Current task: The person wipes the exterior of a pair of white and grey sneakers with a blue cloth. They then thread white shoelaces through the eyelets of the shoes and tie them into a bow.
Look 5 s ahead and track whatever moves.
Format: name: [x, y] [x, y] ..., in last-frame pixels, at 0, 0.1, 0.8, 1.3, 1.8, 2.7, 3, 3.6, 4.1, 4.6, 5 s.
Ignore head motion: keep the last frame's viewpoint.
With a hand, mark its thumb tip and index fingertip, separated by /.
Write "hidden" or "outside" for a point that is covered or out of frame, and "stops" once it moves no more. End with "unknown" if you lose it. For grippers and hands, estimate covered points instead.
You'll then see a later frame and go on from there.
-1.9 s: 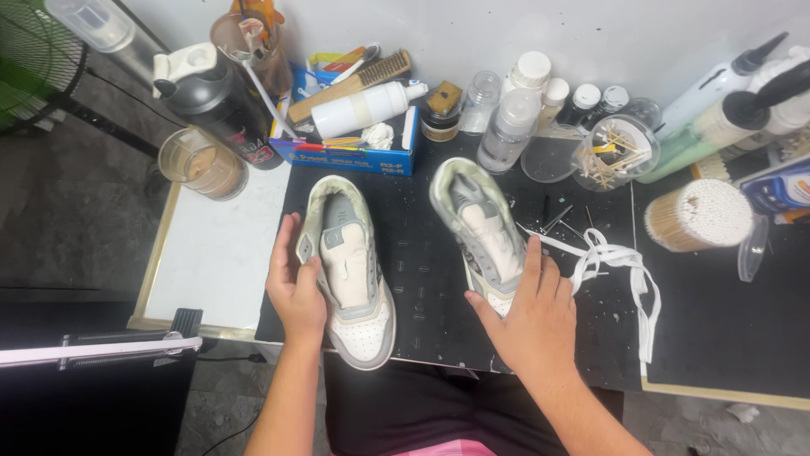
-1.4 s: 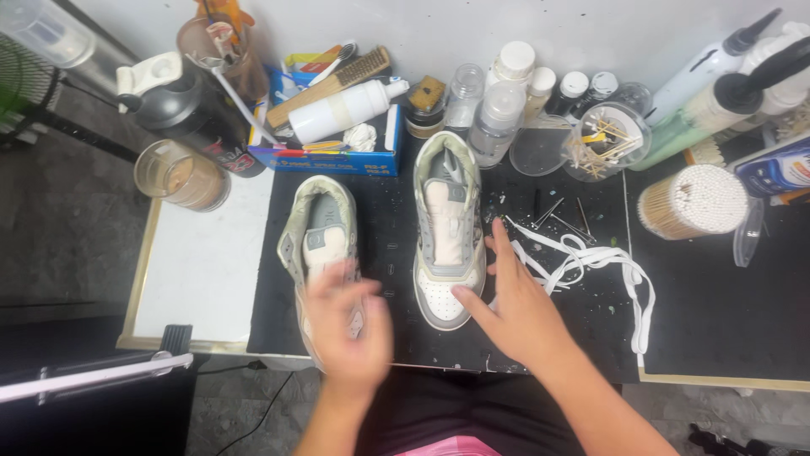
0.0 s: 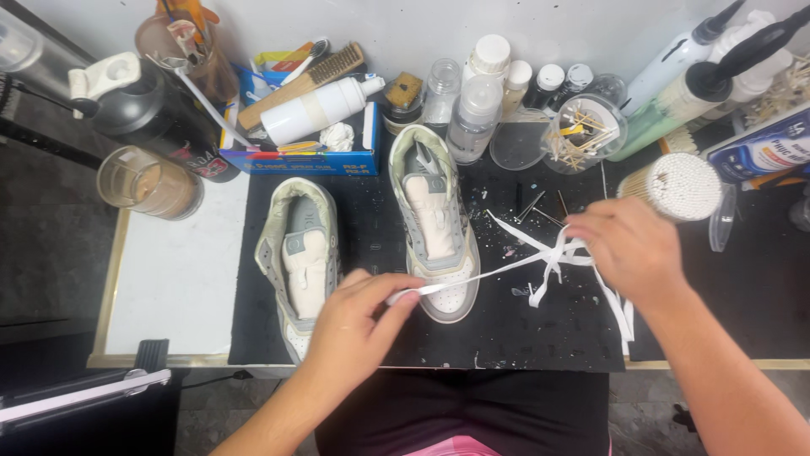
white shoelace: [525, 261] [536, 259] [565, 259] [491, 316] [507, 327] [545, 260] [544, 261] [541, 261] [546, 260] [474, 263] [519, 288]
white shoelace: [607, 289] [616, 275] [615, 251] stops
left hand: [413, 301]/[418, 283] [406, 299]/[407, 282] [474, 320]/[489, 292] [436, 256]/[438, 237] [444, 254]/[448, 244] [451, 254]/[449, 243] [451, 254]/[449, 245] [449, 255]/[448, 244] [449, 251]/[446, 244] [351, 141]/[354, 131] [475, 291]/[485, 268]
right hand: [569, 232]/[574, 222] [613, 207]/[616, 204] [499, 291]/[485, 273] [488, 254]/[497, 248] [475, 249]/[472, 237] [471, 250]/[480, 245] [470, 251]/[478, 242] [465, 261]/[468, 245] [461, 253]/[465, 236] [468, 273]/[468, 243] [538, 313]/[539, 273]

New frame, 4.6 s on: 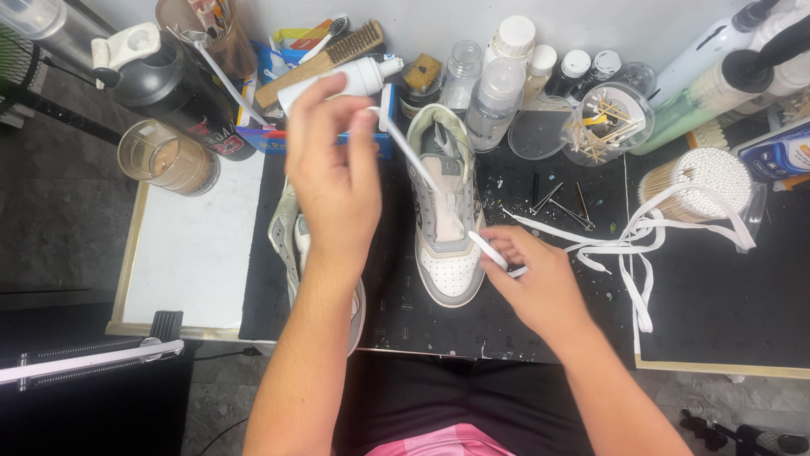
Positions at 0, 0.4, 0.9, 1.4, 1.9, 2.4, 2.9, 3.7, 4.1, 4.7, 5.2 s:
white shoelace: [491, 251] [535, 279] [480, 212] [496, 313] [501, 310] [514, 291] [510, 247] [470, 318] stops
left hand: [372, 120]/[375, 110] [489, 280]/[500, 258] [278, 240]/[270, 220] [408, 257]/[420, 253] [492, 320]/[484, 314] [455, 326]/[446, 328] [433, 272]/[429, 274] [418, 246]/[416, 235] [423, 239]/[414, 235] [429, 242]/[421, 237] [431, 241]/[427, 238]
right hand: [482, 262]/[483, 232] [552, 306]/[556, 267] [756, 138]/[762, 138] [501, 296]/[502, 284] [505, 304]/[507, 286] [507, 277]/[509, 252] [465, 291]/[455, 269] [458, 244]/[458, 232] [450, 247]/[445, 229] stops

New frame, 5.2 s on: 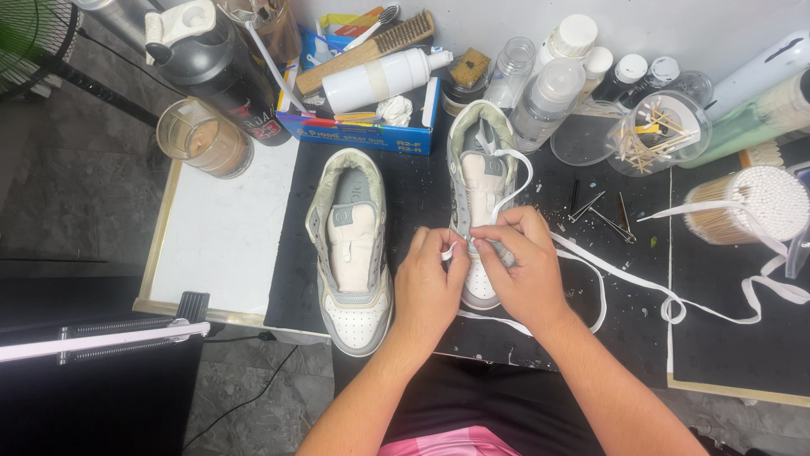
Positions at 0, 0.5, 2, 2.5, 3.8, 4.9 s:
white and grey sneaker: [482, 200] [483, 199] [483, 228] stops
white shoelace: [496, 318] [500, 320] [489, 312] [474, 313] [540, 259] [511, 178]
left hand: [461, 243]/[456, 240] [461, 237]/[469, 208] [467, 159]/[473, 149] [467, 169]/[478, 159] [469, 123]/[488, 114] [490, 154]/[489, 162]
right hand: [479, 245]/[475, 231] [478, 243]/[473, 220] [508, 161]/[508, 151] [495, 192]/[494, 177] [486, 173]/[481, 171] [538, 193]/[534, 195]

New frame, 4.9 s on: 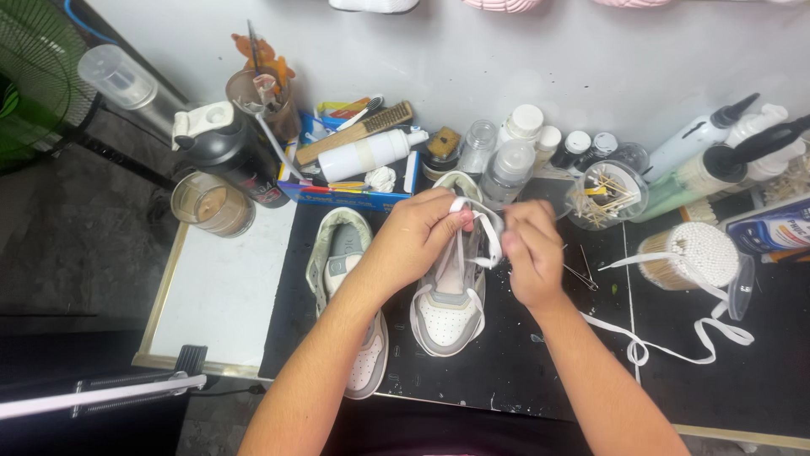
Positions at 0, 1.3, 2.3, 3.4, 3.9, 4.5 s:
white and grey sneaker: [449, 279] [449, 279] [453, 249] stops
white shoelace: [487, 234] [474, 250] [488, 183] [483, 171] [491, 175] [496, 177]
left hand: [468, 215]/[468, 222] [442, 305]/[433, 287] [447, 293]/[444, 282] [448, 295]/[442, 286] [440, 282]/[442, 269] [438, 296]/[441, 289]
right hand: [510, 246]/[508, 248] [454, 205]/[448, 210] [516, 170]/[501, 172] [503, 166]/[487, 164] [509, 192]/[500, 182] [518, 188]/[508, 179]

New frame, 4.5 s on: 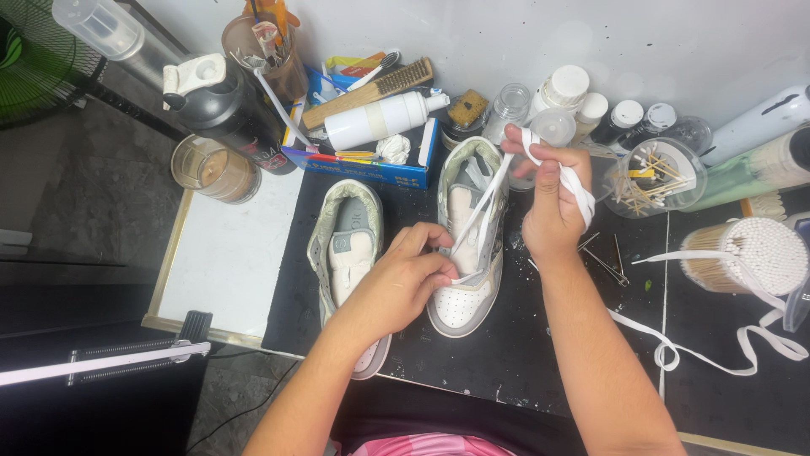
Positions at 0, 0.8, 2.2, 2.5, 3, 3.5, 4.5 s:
white and grey sneaker: [470, 237] [469, 234] [462, 242] [464, 241] [465, 243] [465, 241] [487, 244]
white shoelace: [525, 149] [519, 127] [489, 267] [485, 266] [491, 252] [499, 245] [535, 199]
left hand: [447, 283]/[451, 276] [448, 271]/[456, 268] [484, 207]/[476, 206] [487, 207]/[476, 208] [498, 186]/[479, 191] [495, 176]/[476, 184] [494, 215]/[479, 208]
right hand: [551, 165]/[540, 153] [542, 134]/[528, 127] [461, 282]/[465, 264] [461, 278]/[465, 268] [464, 279]/[466, 267] [473, 275]/[470, 257] [477, 296]/[512, 244]

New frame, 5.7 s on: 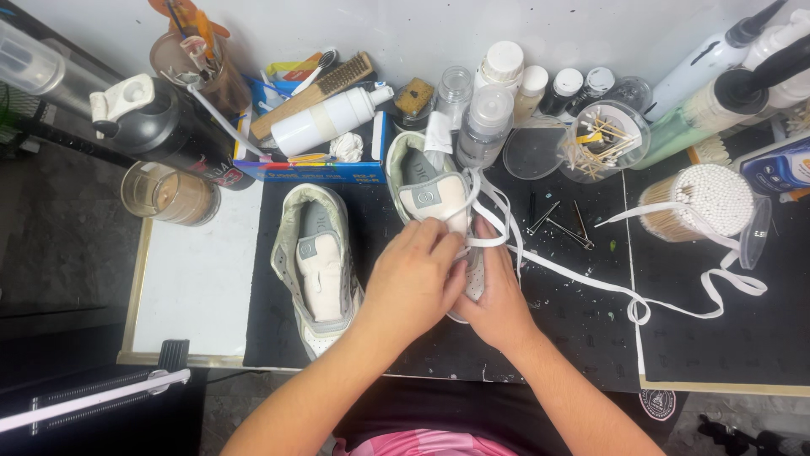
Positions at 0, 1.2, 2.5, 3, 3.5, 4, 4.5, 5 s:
white and grey sneaker: [439, 213] [446, 237] [444, 233] [441, 231] [440, 224] [439, 220] [441, 225] [448, 257]
white shoelace: [491, 209] [478, 199] [474, 189] [468, 190] [455, 189] [453, 189] [455, 187] [467, 176]
left hand: [461, 265]/[459, 242] [473, 239]/[464, 226] [452, 193]/[440, 182] [437, 197]/[414, 182] [441, 243]/[421, 238] [443, 236]/[427, 233] [433, 225]/[419, 221] [464, 196]/[468, 188]
right hand: [443, 291]/[485, 216] [453, 280]/[476, 235] [471, 255]/[473, 250] [477, 258]/[483, 249] [446, 270]/[446, 249] [447, 276]/[448, 265] [454, 267]/[457, 246] [452, 237]/[446, 216]

